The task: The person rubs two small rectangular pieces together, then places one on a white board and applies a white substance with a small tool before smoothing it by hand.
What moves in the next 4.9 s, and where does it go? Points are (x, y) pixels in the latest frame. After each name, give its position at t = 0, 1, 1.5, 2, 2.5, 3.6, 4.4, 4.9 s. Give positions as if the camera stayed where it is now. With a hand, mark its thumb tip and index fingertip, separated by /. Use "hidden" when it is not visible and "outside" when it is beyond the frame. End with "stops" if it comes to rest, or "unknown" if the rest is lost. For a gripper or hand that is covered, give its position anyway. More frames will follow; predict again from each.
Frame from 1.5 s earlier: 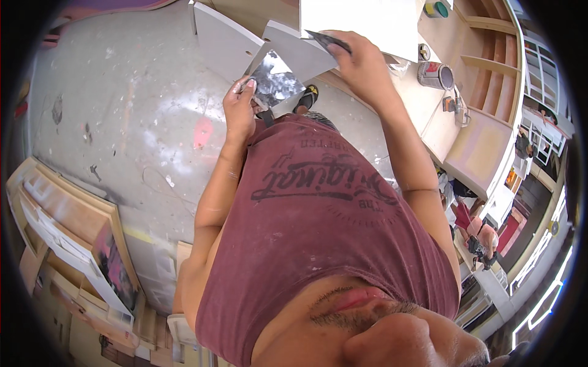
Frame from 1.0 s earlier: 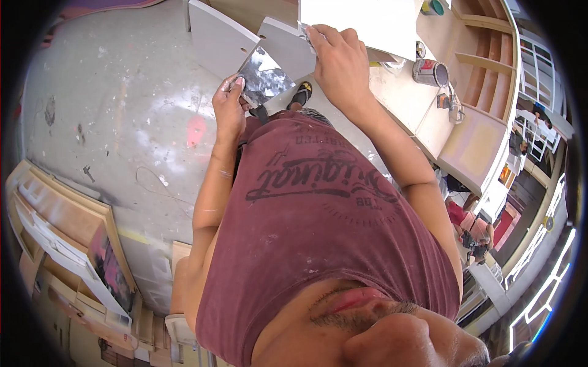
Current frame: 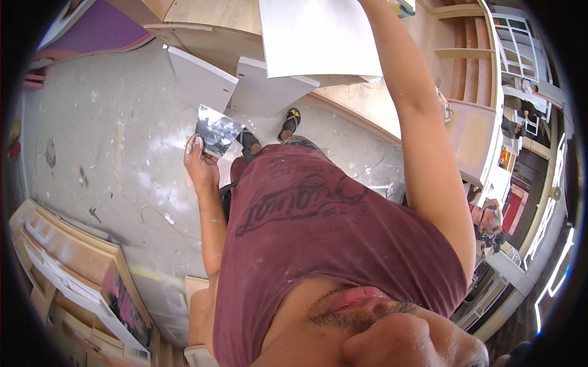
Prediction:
putty-smeared metal scraper plate: (217, 131) (221, 122) (247, 97) (264, 92) (265, 94) (215, 125) (209, 130) (198, 139)
metal scraper with black grip: (316, 23) (308, 25) (322, 75) (338, 84) (302, 89) (295, 22) hidden hidden
left hand: (197, 137)/(198, 131) (199, 128)/(203, 123) (220, 102)/(223, 94) (229, 97)/(237, 86) (251, 104)/(256, 89) (184, 139)/(189, 125) (183, 145)/(186, 131) (173, 153)/(177, 140)
right hand: outside (334, 35)/(309, 22) (324, 85)/(323, 62) (343, 79)/(347, 65) (306, 85)/(307, 70) (322, 30)/(293, 20) outside outside

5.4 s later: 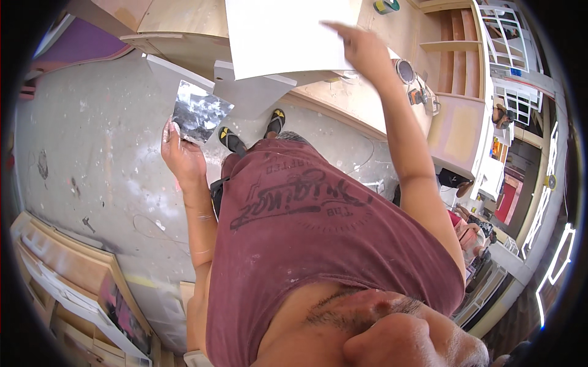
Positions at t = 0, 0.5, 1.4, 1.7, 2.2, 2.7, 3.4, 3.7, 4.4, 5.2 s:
putty-smeared metal scraper plate: (200, 112) (199, 123) (197, 106) (195, 116) (210, 102) (266, 74) (252, 108) (233, 120) (239, 106) (299, 91)
metal scraper with black grip: hidden hidden (339, 44) (334, 24) (301, 60) (305, 99) outside hidden hidden (347, 86)
left hand: (171, 126)/(175, 113) (174, 136)/(178, 126) (174, 117)/(178, 105) (173, 128)/(175, 116) (184, 110)/(187, 97) (235, 72)/(236, 63) (227, 116)/(228, 106) (208, 131)/(207, 121) (211, 113)/(211, 104) (272, 88)/(271, 78)
right hand: (348, 41)/(324, 21) outside (354, 62)/(337, 42) (341, 35)/(331, 23) (307, 78)/(300, 62) (301, 87)/(296, 72) outside outside (364, 61)/(345, 46) (353, 89)/(347, 74)

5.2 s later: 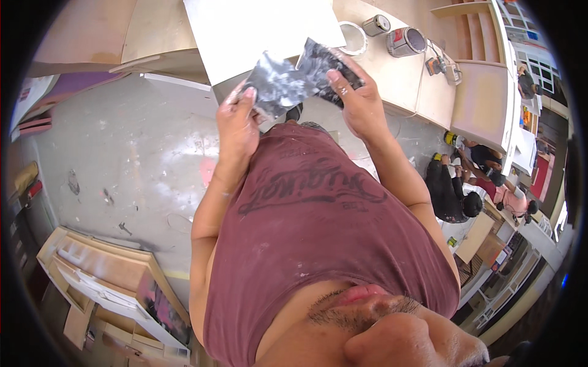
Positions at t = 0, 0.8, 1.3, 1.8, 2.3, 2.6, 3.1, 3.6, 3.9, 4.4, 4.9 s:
putty-smeared metal scraper plate: (278, 86) (262, 97) (231, 109) (211, 113) (195, 120) (192, 123) (192, 127) (192, 129) (198, 99) (242, 66) (258, 93)
metal scraper with black grip: (324, 71) (331, 1) hidden hidden hidden hidden hidden hidden (211, 67) (293, 62) (349, 23)
left hand: (247, 91)/(249, 79) (237, 98)/(243, 88) (204, 125)/(206, 114) (186, 130)/(188, 120) (172, 138)/(174, 127) (169, 140)/(171, 129) (171, 146)/(172, 135) (174, 147)/(174, 136) (174, 119)/(177, 109) (207, 79)/(211, 65) (230, 95)/(235, 89)
right hand: (330, 73)/(324, 57) (336, 2)/outside outside outside outside outside outside (202, 29)/(200, 25) (208, 70)/(198, 58) (293, 51)/(294, 42) (361, 28)/(347, 19)

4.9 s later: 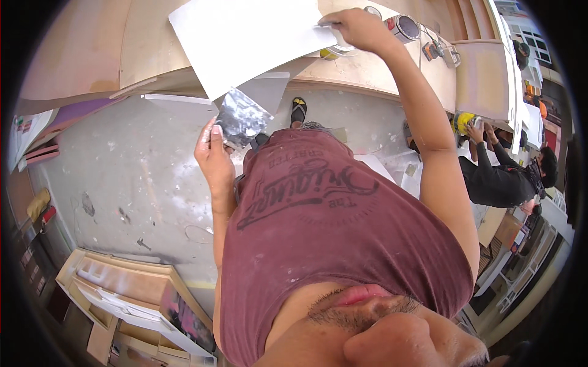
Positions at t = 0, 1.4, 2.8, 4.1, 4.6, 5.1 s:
putty-smeared metal scraper plate: (242, 117) (229, 119) (275, 98) (389, 114) (435, 129) (424, 141)
metal scraper with black grip: (326, 25) (348, 44) (329, 117) (431, 128) (433, 146) (443, 136)
left hand: (214, 125)/(219, 117) (203, 121)/(208, 111) (262, 99)/(264, 82) (386, 109)/(377, 93) (435, 124)/(432, 107) (430, 126)/(425, 114)
right hand: (340, 28)/(323, 20) (349, 46)/(345, 39) (331, 126)/(336, 103) (444, 147)/(417, 115) (425, 158)/(417, 154) (449, 139)/(445, 133)

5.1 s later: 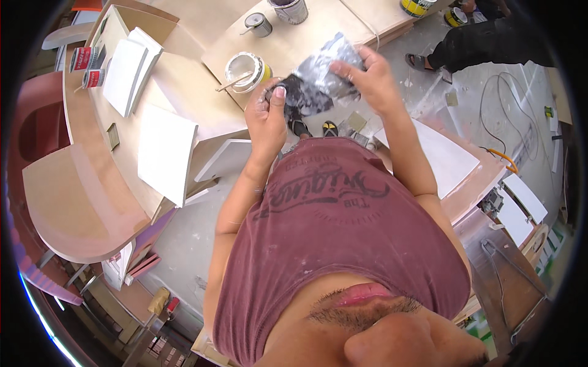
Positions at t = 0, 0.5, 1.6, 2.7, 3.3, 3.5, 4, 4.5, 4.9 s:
putty-smeared metal scraper plate: (303, 97) (279, 108) (281, 65) (291, 118) (270, 137) (272, 139) (274, 144) (264, 115) (251, 80)
metal scraper with black grip: (331, 66) (289, 87) (342, 64) (374, 109) (259, 49) (249, 66) (262, 72) (250, 51) (234, 32)
left hand: (281, 87)/(279, 79) (293, 98)/(303, 104) (254, 71)/(262, 71) (264, 116)/(269, 117) (251, 146)/(257, 145) (255, 148)/(261, 147) (259, 153)/(265, 153) (256, 126)/(255, 125) (242, 91)/(242, 86)
right hand: (333, 64)/(336, 59) (284, 85)/(293, 76) (349, 53)/(351, 57) (372, 112)/(376, 106) (262, 47)/(263, 42) (253, 60)/(250, 61) (264, 68)/(266, 68) (255, 49)/(250, 46) (241, 33)/(236, 28)

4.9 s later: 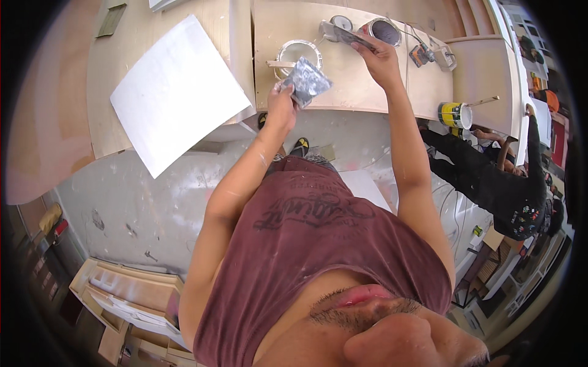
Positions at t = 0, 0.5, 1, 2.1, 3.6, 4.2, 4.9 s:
putty-smeared metal scraper plate: (307, 82) (323, 48) (310, 48) (313, 71) (212, 160) (174, 177) (172, 176)
metal scraper with black grip: (347, 36) (360, 59) (374, 37) (379, 66) (213, 41) (204, 17) hidden
left hand: (290, 84)/(292, 78) (302, 52)/(304, 45) (291, 53)/(284, 43) (290, 76)/(287, 64) (191, 173)/(191, 157) (161, 198)/(161, 184) (156, 197)/(157, 183)
right hand: (353, 46)/(352, 35) (362, 63)/(355, 50) (379, 53)/(379, 39) (412, 77)/(387, 62) (217, 38)/(208, 22) (209, 15)/(193, 22) (216, 25)/(192, 28)

